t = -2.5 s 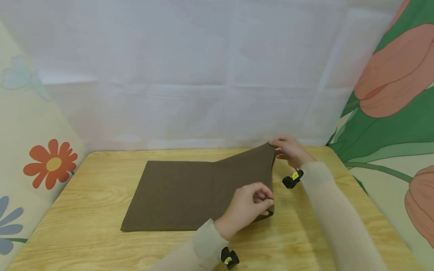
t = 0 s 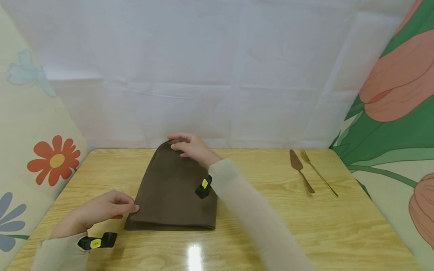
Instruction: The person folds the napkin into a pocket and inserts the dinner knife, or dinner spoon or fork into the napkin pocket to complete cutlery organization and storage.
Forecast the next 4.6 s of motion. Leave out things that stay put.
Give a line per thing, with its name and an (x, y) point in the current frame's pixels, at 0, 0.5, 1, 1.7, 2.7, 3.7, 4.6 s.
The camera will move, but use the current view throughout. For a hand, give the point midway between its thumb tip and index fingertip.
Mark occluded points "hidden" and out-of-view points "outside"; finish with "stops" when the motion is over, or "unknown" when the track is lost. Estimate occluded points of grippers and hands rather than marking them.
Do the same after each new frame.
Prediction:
brown cloth napkin: hidden (172, 193) (174, 195) (177, 194) (174, 192) (204, 191) (215, 191)

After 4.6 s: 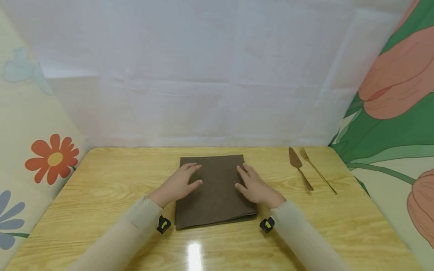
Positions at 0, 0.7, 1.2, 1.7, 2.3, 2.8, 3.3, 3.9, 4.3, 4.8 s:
right hand: (224, 175) (219, 188) (229, 204) (218, 214) (202, 208) (206, 194) (211, 186) (215, 186) (212, 189) (211, 185)

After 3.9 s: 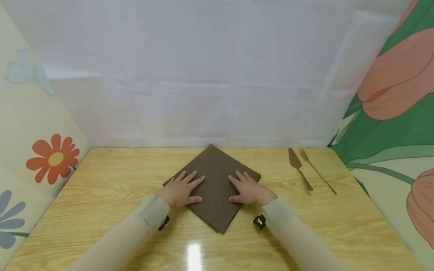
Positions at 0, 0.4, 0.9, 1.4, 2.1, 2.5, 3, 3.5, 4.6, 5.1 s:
left hand: (189, 186) (191, 186) (191, 187) (192, 189) (189, 189) (190, 190) (193, 192) (195, 192) (217, 207) (220, 201)
right hand: (215, 187) (211, 190) (211, 185) (211, 181) (219, 178) (219, 177) (218, 175) (219, 173) (232, 168) (230, 169)

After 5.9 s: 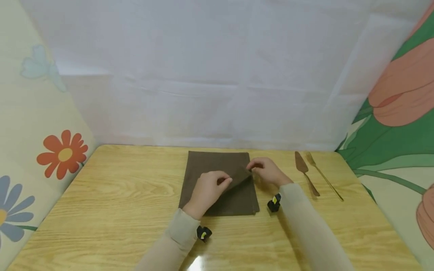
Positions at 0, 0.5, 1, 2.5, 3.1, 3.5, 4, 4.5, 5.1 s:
left hand: (218, 179) (208, 168) (196, 163) (179, 161) (178, 162) (177, 161) (202, 168) (207, 180) (205, 181)
right hand: (235, 167) (234, 162) (233, 157) (224, 152) (225, 154) (224, 155) (216, 157) (215, 163) (213, 172)

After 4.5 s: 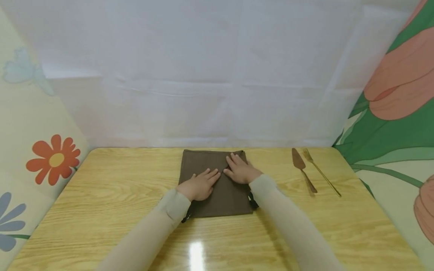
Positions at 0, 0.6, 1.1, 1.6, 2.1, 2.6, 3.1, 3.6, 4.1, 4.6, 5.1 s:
left hand: (203, 180) (202, 181) (200, 185) (186, 201) (175, 215) (167, 223) (161, 198) (158, 161) (168, 156) (171, 152) (174, 149)
right hand: (212, 163) (210, 172) (211, 173) (214, 164) (216, 161) unknown

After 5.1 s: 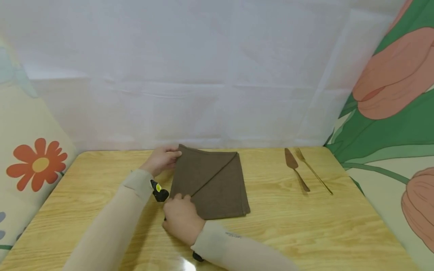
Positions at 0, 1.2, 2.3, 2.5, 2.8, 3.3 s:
brown cloth napkin: (208, 183) (204, 181) (205, 181) (202, 181) (190, 176) (158, 183)
left hand: (167, 150) (160, 156) (162, 158) (161, 155) (152, 139) (138, 117)
right hand: (156, 215) (165, 214) (169, 212) (168, 210) (158, 202) (158, 209)

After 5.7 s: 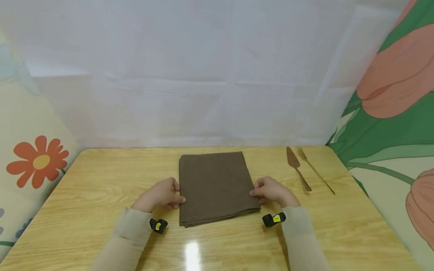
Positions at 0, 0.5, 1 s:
right hand: (240, 192) (243, 202) (242, 203)

